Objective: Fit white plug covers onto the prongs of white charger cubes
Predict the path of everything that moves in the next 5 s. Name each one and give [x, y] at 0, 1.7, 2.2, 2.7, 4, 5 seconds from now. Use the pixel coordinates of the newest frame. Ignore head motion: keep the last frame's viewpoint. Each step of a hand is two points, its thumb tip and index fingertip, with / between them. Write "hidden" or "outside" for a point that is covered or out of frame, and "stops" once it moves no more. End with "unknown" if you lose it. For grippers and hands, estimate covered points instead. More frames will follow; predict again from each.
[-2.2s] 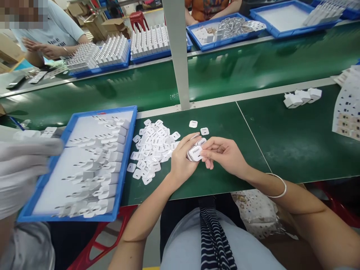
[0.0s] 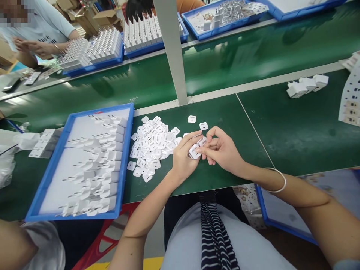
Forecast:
pair of white charger cubes: [301, 88] [301, 88] [301, 88] [297, 79] [192, 139] [190, 136]
left hand: [203, 147]/[205, 138] [89, 118]/[83, 113] unknown
right hand: [195, 151]/[210, 143] [205, 128]/[201, 126] [242, 85]/[240, 86] [274, 85]/[290, 75] [197, 136]/[191, 119] [198, 122]/[199, 123]

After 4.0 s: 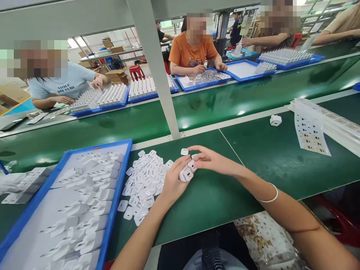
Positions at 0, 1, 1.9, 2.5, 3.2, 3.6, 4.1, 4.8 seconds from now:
white plug cover: hidden [191, 155] [189, 167] stops
right hand: [192, 168]/[186, 153] [192, 156]/[194, 156] [192, 167]/[187, 159] [192, 169]/[195, 158] [191, 169]/[197, 160] [190, 168]/[200, 162] [188, 166]/[196, 166] [196, 154]/[200, 157]

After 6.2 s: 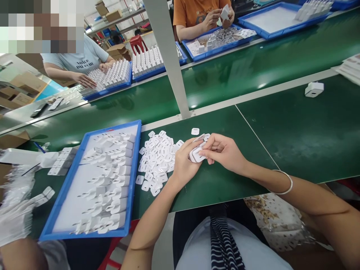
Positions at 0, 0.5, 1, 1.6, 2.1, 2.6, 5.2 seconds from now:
left hand: [206, 153]/[206, 142] [206, 154]/[206, 143] [208, 154]/[208, 144] [211, 157]/[207, 144] [210, 156]/[207, 143] [207, 161]/[206, 147] [90, 177]/[88, 169]
right hand: [199, 157]/[209, 151] [198, 156]/[211, 149] [198, 156]/[211, 149] [205, 144]/[208, 142] [195, 155]/[194, 144] [198, 155]/[194, 146] [209, 126]/[209, 125]

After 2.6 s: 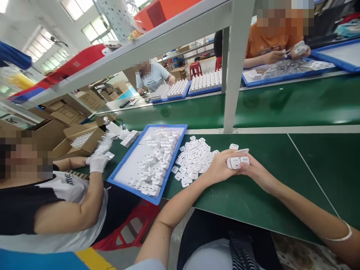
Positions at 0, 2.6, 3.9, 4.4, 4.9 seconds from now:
white charger cube: outside outside outside [231, 150] [229, 151]
left hand: [244, 170]/[246, 156] [155, 147]/[153, 142] [235, 148]/[236, 145] [239, 159]/[238, 147] [238, 157]/[235, 147]
right hand: [237, 160]/[233, 153] [254, 140]/[254, 139] [346, 129]/outside [234, 144]/[234, 141] [250, 140]/[248, 142]

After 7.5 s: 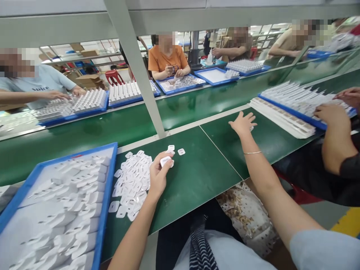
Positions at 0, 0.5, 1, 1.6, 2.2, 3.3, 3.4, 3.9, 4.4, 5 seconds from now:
white charger cube: [166, 162] [165, 161] [170, 164] [169, 165] [170, 167] [175, 171] [171, 167] stops
white plug cover: [166, 160] [165, 159] [171, 163] [170, 164] [171, 166] [176, 170] [172, 167] stops
white charger cube: [250, 127] [204, 130] [173, 160] [175, 160] [178, 162] [181, 167] [177, 163] [173, 158] stops
left hand: [170, 160]/[172, 158] [175, 163]/[166, 149] [180, 164]/[173, 151] [179, 164]/[173, 150] [184, 169]/[180, 157] [184, 175]/[184, 164] [181, 171]/[180, 158] [178, 165]/[175, 154] stops
right hand: [229, 123]/[240, 114] [207, 127]/[207, 126] [173, 149]/[176, 161] [176, 162]/[172, 156] [180, 152]/[178, 151] [182, 153]/[184, 156] [183, 149]/[186, 151] [180, 156]/[179, 155] [180, 157]/[180, 156] [179, 159]/[186, 155]

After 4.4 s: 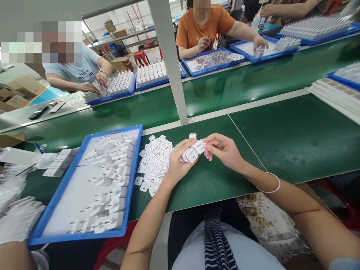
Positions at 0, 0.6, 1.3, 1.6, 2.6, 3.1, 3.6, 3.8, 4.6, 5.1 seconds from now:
white charger cube: [190, 155] [191, 156] [186, 154] [188, 156] [76, 194] hidden hidden hidden hidden hidden
white charger cube: [198, 149] [199, 150] [198, 148] [199, 151] [90, 189] hidden hidden hidden hidden hidden
left hand: [200, 155]/[199, 142] [200, 156]/[200, 143] [201, 156]/[197, 142] [202, 158]/[199, 145] [95, 196]/[89, 185] [92, 228]/[89, 224] [69, 255]/[92, 224] [69, 250]/[87, 222] [159, 221]/[159, 212] [162, 193]/[159, 186]
right hand: [204, 147]/[203, 146] [202, 149]/[210, 145] [205, 139]/[202, 145] [199, 152]/[201, 146] [200, 159]/[198, 160] [198, 162]/[198, 162] [196, 162]/[197, 161] [196, 157]/[198, 157] [197, 153]/[200, 152] [200, 143]/[201, 142]

